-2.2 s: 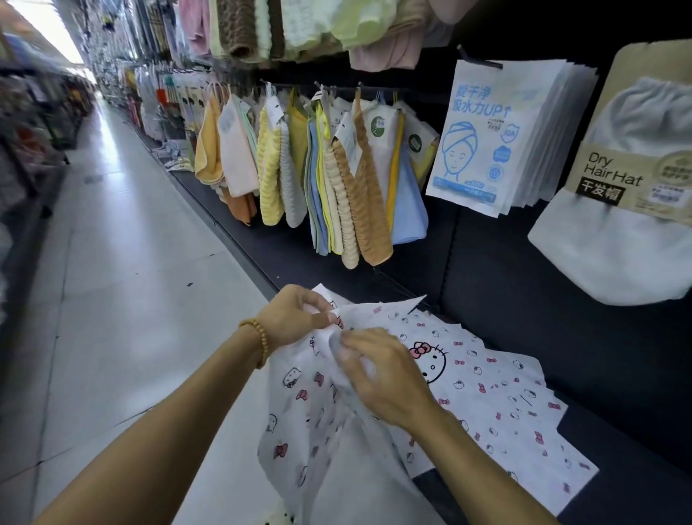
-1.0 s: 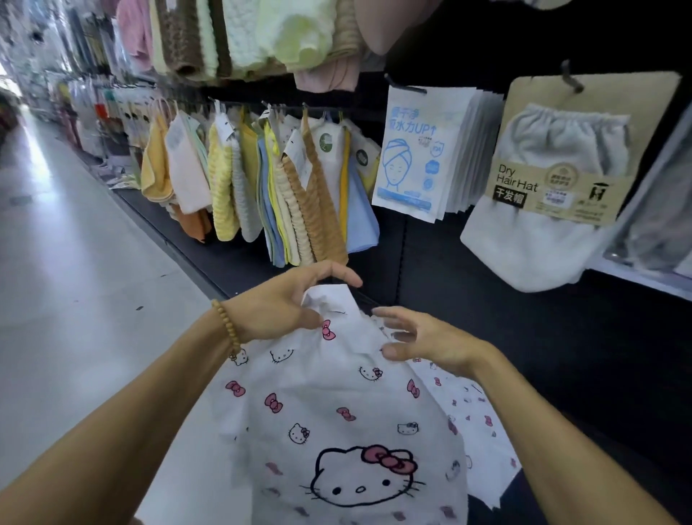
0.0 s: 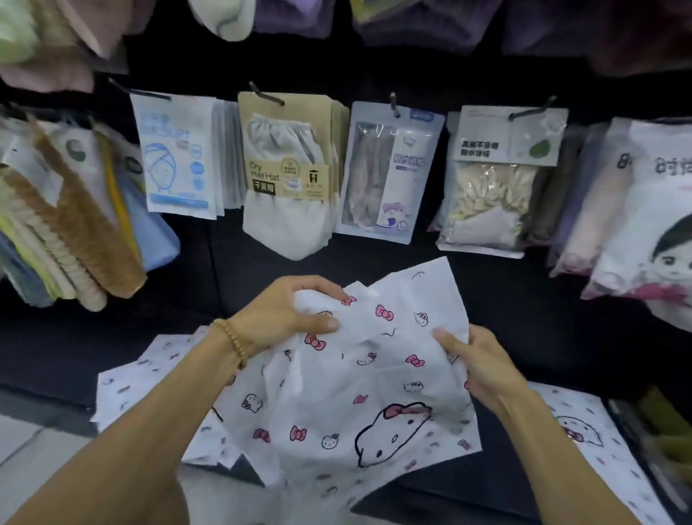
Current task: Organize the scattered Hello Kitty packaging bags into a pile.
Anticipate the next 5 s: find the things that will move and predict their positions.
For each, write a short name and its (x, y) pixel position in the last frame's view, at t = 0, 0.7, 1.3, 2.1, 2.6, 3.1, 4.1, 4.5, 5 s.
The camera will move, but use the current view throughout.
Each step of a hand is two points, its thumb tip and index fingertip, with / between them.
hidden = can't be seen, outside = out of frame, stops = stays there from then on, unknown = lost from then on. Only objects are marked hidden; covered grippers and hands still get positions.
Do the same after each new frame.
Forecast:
large Hello Kitty bags (bunch): (362, 390) (457, 398) (454, 442) (461, 437) (411, 384) stops
large Hello Kitty bags (bunch): (151, 384) (151, 384) (151, 384) (151, 384) (151, 384) (151, 384) (151, 384) (190, 368) (168, 393)
left hand: (340, 326)/(345, 300) (408, 365)/(414, 324) (415, 356)/(418, 351) (431, 410)/(421, 392) (427, 412)/(412, 393) (364, 408)/(368, 400) (187, 415)/(152, 414) (158, 396)/(150, 416) (171, 409)/(162, 415)
right hand: (434, 326)/(423, 326) (508, 348)/(509, 345) (494, 388)/(498, 385) (474, 390)/(487, 370) (459, 392)/(464, 384) (418, 366)/(420, 360) (215, 411)/(221, 385) (225, 407)/(224, 406) (194, 413)/(198, 415)

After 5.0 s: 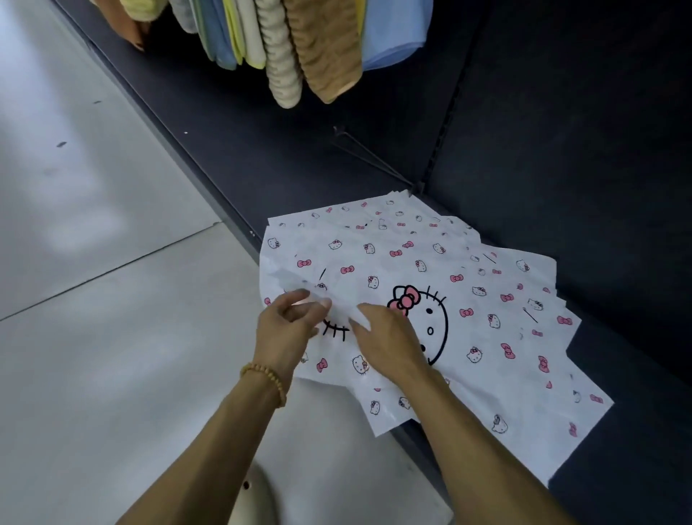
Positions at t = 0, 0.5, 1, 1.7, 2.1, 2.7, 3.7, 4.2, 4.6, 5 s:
large Hello Kitty bags (bunch): (341, 330) (317, 320) (282, 315) (421, 327) (402, 319) (390, 325) (399, 320) (570, 367) outside outside
left hand: (326, 302)/(312, 300) (288, 317)/(279, 320) (277, 291)/(286, 289) (351, 328)/(320, 301) (337, 315)/(302, 282) (309, 307)/(299, 292) (316, 277)/(307, 258) (490, 328)/(462, 306) (569, 275)/(547, 292) outside
right hand: (350, 319)/(354, 321) (362, 299)/(363, 313) (293, 361)/(313, 312) (514, 342)/(499, 347) (480, 338)/(466, 339) (464, 342)/(454, 345) (471, 324)/(469, 326) (641, 373)/(639, 360) outside outside

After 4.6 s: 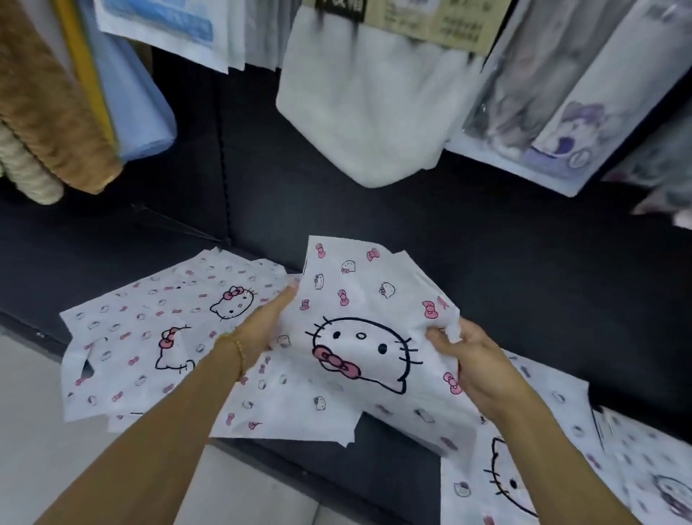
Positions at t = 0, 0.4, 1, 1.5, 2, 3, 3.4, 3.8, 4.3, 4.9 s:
large Hello Kitty bags (bunch): (368, 352) (437, 371) (513, 470) (511, 461) (467, 394) stops
small Hello Kitty bags (bunch): (178, 352) (178, 352) (178, 352) (178, 352) (178, 352) (178, 352) (224, 360) (215, 371) (177, 392) (154, 370)
left hand: (300, 283)/(305, 297) (360, 327)/(363, 296) (453, 391)/(455, 387) (463, 404)/(457, 381) (410, 392)/(409, 379) (198, 377)/(177, 378) (197, 380)/(184, 370) (218, 393)/(198, 357) (131, 377)/(133, 375) (84, 407)/(96, 405)
right hand: (423, 332)/(413, 318) (509, 331)/(506, 327) (599, 422)/(590, 424) (578, 417)/(588, 420) (504, 369)/(500, 363) (249, 375)/(267, 349) (239, 366)/(232, 365) (221, 353)/(222, 373) (226, 340)/(240, 328) (254, 308)/(257, 323)

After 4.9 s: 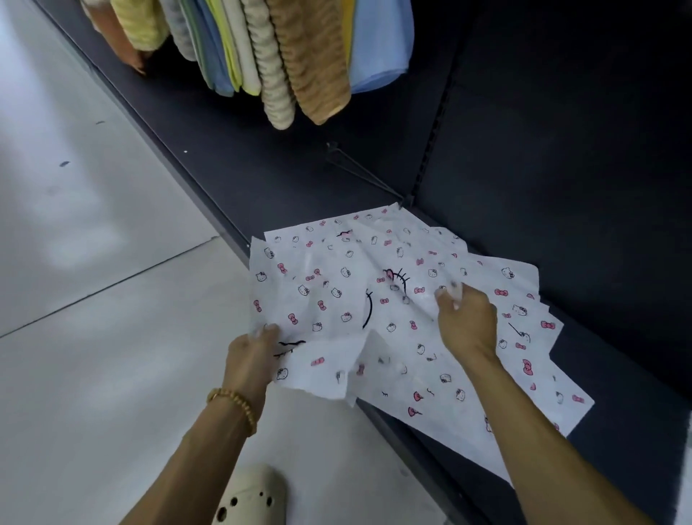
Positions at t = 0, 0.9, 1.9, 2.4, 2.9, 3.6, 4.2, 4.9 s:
small Hello Kitty bags (bunch): (330, 314) (327, 391) (350, 374) (376, 434) (410, 429) outside hidden outside
left hand: (277, 330)/(286, 331) (278, 352)/(285, 340) (298, 334)/(306, 314) (355, 361)/(365, 344) (361, 400)/(376, 352) outside outside outside
right hand: (444, 286)/(441, 304) (397, 356)/(413, 332) (400, 308)/(375, 294) (402, 423)/(370, 408) (497, 351)/(463, 340) outside unknown

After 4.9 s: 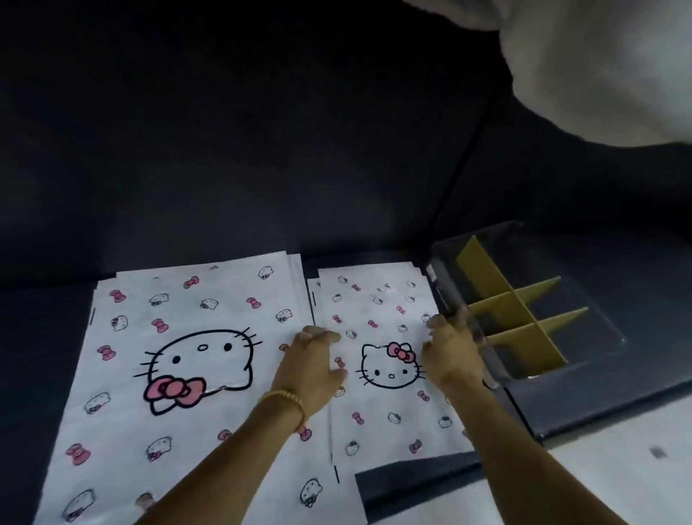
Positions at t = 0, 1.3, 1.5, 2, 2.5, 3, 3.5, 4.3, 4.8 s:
small Hello Kitty bags (bunch): (387, 366) (349, 399) (349, 399) hidden hidden hidden hidden hidden hidden
left hand: (345, 365)/(338, 329) outside outside outside outside unknown
right hand: (429, 342)/(430, 319) outside outside outside outside outside outside outside unknown

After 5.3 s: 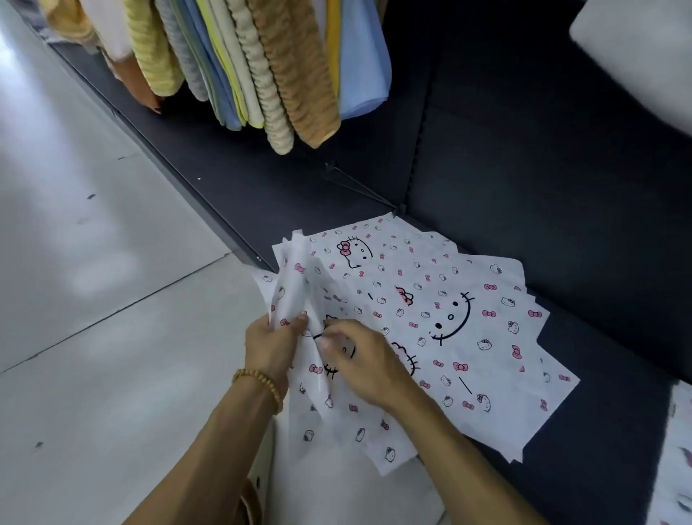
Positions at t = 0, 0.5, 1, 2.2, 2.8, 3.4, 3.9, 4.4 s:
small Hello Kitty bags (thicker bunch): (330, 357) (334, 355) (336, 357) (371, 322) (380, 343) (395, 361) (448, 367) (530, 377)
left hand: (309, 316)/(308, 318) (292, 330)/(290, 318) (295, 334)/(294, 320) (352, 295)/(361, 295) (368, 315)/(378, 304) (395, 313)/(402, 307) (425, 308)/(421, 286) (525, 296)/(527, 301)
right hand: (321, 341)/(319, 340) (411, 347)/(434, 335) (399, 342)/(406, 326) (396, 330)/(391, 335) (408, 326)/(402, 339) (426, 339)/(411, 316) (538, 333)/(505, 327) (624, 383)/(626, 354)

